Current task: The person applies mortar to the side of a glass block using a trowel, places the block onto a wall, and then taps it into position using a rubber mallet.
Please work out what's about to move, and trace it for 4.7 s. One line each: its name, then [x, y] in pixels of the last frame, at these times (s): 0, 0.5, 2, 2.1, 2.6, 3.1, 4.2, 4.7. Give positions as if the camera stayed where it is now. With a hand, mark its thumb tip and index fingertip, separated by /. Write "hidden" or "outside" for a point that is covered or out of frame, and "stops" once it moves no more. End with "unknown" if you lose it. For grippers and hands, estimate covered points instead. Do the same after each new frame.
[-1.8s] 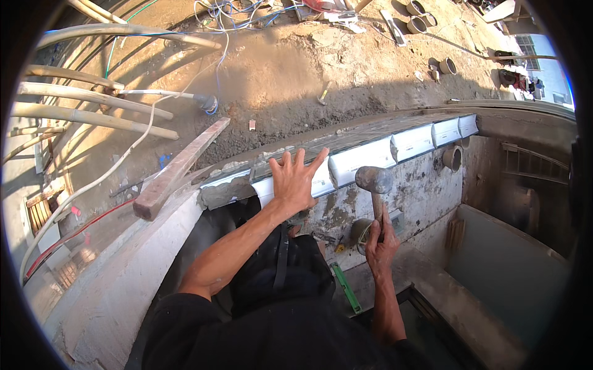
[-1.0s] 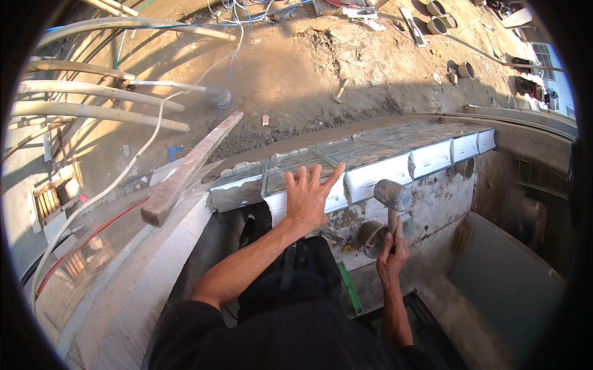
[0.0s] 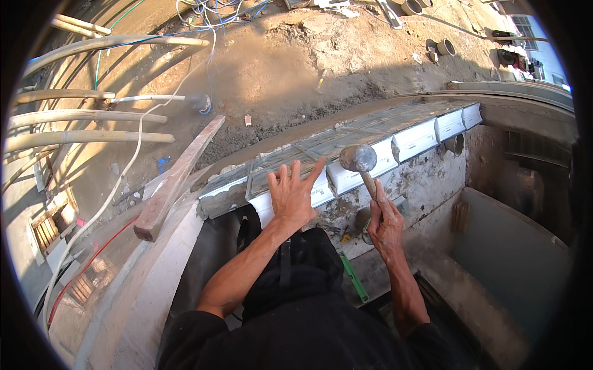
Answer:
rubber mallet with wooden handle: [363, 171] [381, 197] [388, 243] [381, 252] [365, 265] [367, 257] [346, 279] [429, 180]
left hand: [313, 210]/[325, 161] [308, 207]/[322, 159] [311, 203]/[323, 152] [313, 205]/[323, 154] [311, 196]/[321, 151] [318, 205]/[324, 153] [378, 133]/[382, 122] [379, 131]/[383, 122]
right hand: [375, 203]/[378, 181] [385, 223]/[392, 205] [375, 265]/[384, 256] [371, 271]/[380, 263] [361, 283]/[368, 277] [359, 276]/[368, 269] [334, 293]/[340, 289] [415, 209]/[432, 198]

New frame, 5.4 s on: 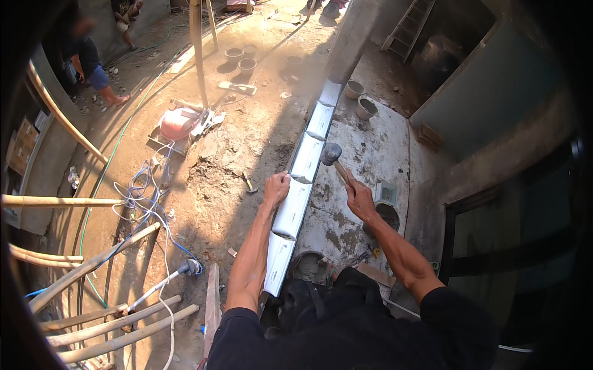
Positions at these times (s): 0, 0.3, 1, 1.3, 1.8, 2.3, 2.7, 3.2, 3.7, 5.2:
rubber mallet with wooden handle: [336, 163] [362, 184] [326, 107] [344, 126] [398, 286] [385, 277] [381, 281] hidden hidden [386, 280]
left hand: [288, 174]/[288, 172] [291, 152]/[296, 156] [305, 138]/[308, 134] [285, 132]/[286, 137] [277, 174]/[275, 180] [271, 175]/[270, 178] [247, 191]/[245, 197] [242, 180]/[238, 191] [327, 215]/[314, 207] [332, 259]/[311, 263]
right hand: [350, 187]/[348, 170] [369, 209]/[373, 194] [350, 128]/[347, 116] [364, 156]/[364, 143] [405, 296]/[407, 289] [385, 290]/[384, 288] [377, 291]/[380, 295] unknown

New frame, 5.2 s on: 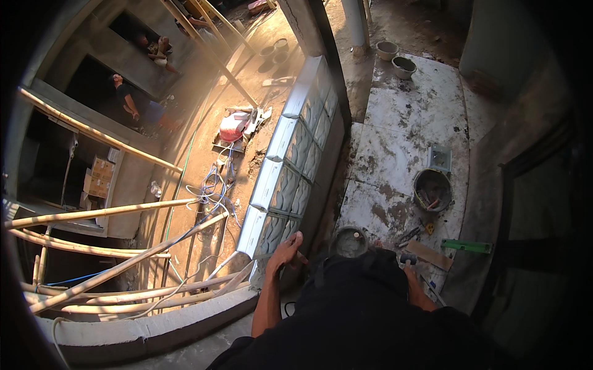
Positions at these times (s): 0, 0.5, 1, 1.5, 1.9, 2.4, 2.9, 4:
rubber mallet with wooden handle: [408, 263] [411, 267] [412, 257] [414, 261] [416, 264] [398, 214] [393, 205] [393, 206]
left hand: [299, 231]/[300, 235] [313, 279]/[307, 294] [316, 263]/[312, 268] [311, 266]/[306, 272] [307, 270]/[319, 284] [340, 282]/[329, 291] [349, 302]/[330, 292] [360, 286]/[342, 289]
right hand: [406, 260]/[405, 270] [408, 270]/[405, 276] [411, 261]/[410, 270] [414, 277]/[419, 283] [417, 270]/[421, 274] [404, 228]/[406, 228] [400, 215]/[400, 214] [428, 281]/[428, 290]

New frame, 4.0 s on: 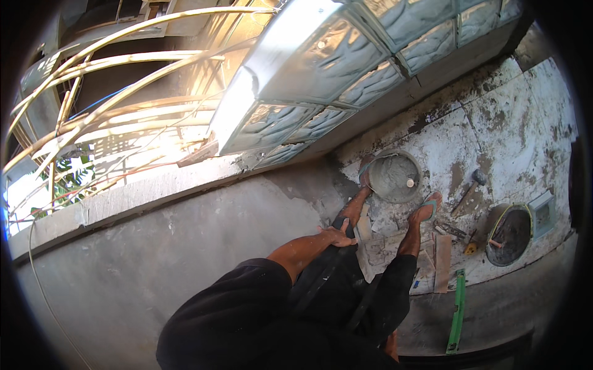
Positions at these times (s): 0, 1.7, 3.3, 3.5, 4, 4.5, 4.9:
pointed mortar trowel: [408, 182] [408, 182] [408, 182] [408, 182] [401, 185] [429, 187] [458, 210]
bucket of wet gray mortar: [394, 177] [394, 177] [394, 177] [394, 177] [393, 178] [405, 171] [407, 173]
left hand: [358, 240]/[344, 219] [318, 204]/[316, 203] [325, 206]/[323, 206] [349, 198]/[340, 194] [369, 182]/[368, 174] [378, 162]/[378, 163] [379, 160]/[375, 159]
right hand: [408, 296]/[401, 298] [434, 249]/[436, 242] [473, 248]/[473, 244] [436, 185]/[438, 189] [400, 191]/[402, 193] [443, 208]/[443, 193] [470, 229]/[470, 212]

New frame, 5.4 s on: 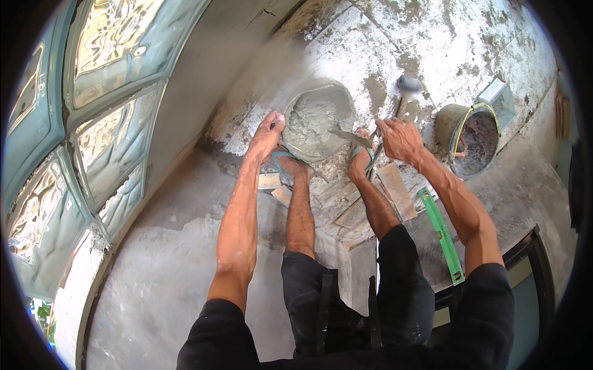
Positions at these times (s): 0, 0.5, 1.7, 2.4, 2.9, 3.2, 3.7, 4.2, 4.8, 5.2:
pointed mortar trowel: [358, 139] [345, 146] [157, 257] [115, 285] [105, 298] [114, 297] [271, 207] [306, 130] [333, 154] [320, 159]
bucket of wet gray mortar: [316, 120] [325, 127] [272, 149] [272, 149] [272, 149] [272, 149] [272, 149] [276, 147] [286, 139] [284, 138]
left hand: [284, 116]/[280, 117] [303, 125]/[302, 130] [318, 264]/[301, 254] [323, 259]/[309, 248] [336, 253]/[322, 241] [334, 255]/[318, 243] [290, 230]/[283, 225] [254, 137]/[267, 134] [262, 139]/[265, 136] [290, 206]/[279, 202]
right hand: [384, 138]/[382, 127] [369, 142]/[365, 135] [197, 257]/[176, 245] [149, 279]/[123, 281] [128, 309]/[118, 297] [131, 311]/[140, 313] [303, 210]/[308, 186] [322, 116]/[330, 111] [351, 151]/[363, 148] [348, 160]/[347, 154]

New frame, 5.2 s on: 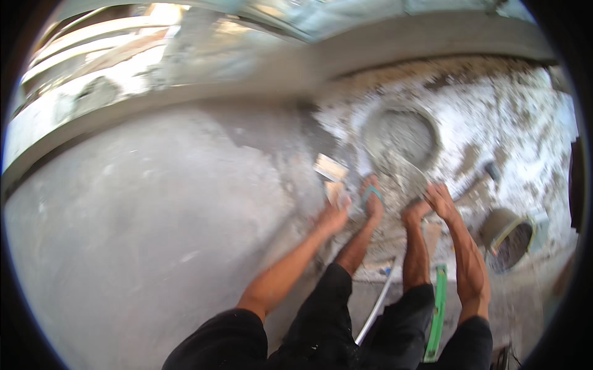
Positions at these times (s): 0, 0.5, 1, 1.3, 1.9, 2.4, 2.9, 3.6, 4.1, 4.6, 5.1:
pointed mortar trowel: [407, 179] [170, 123] [163, 149] [149, 113] [100, 143] [383, 171] [417, 152] [422, 185] [413, 180] [254, 144] [93, 136]
left hand: [351, 203]/[337, 193] [348, 274]/[333, 252] [348, 276]/[344, 256] [353, 277]/[344, 255] [372, 279]/[359, 257] [333, 211]/[325, 205] [366, 127]/[365, 129] [351, 145]/[344, 149] [345, 269]/[328, 245] [352, 263]/[342, 238] [360, 263]/[350, 242]
right hand: [425, 196]/[426, 191] [218, 156]/[210, 125] [201, 180]/[199, 147] [171, 138]/[188, 115] [130, 182]/[132, 145] [403, 187]/[409, 173] [432, 154]/[436, 148] [437, 194]/[438, 209] [427, 192]/[429, 192] [290, 185]/[291, 168] [124, 172]/[125, 133]

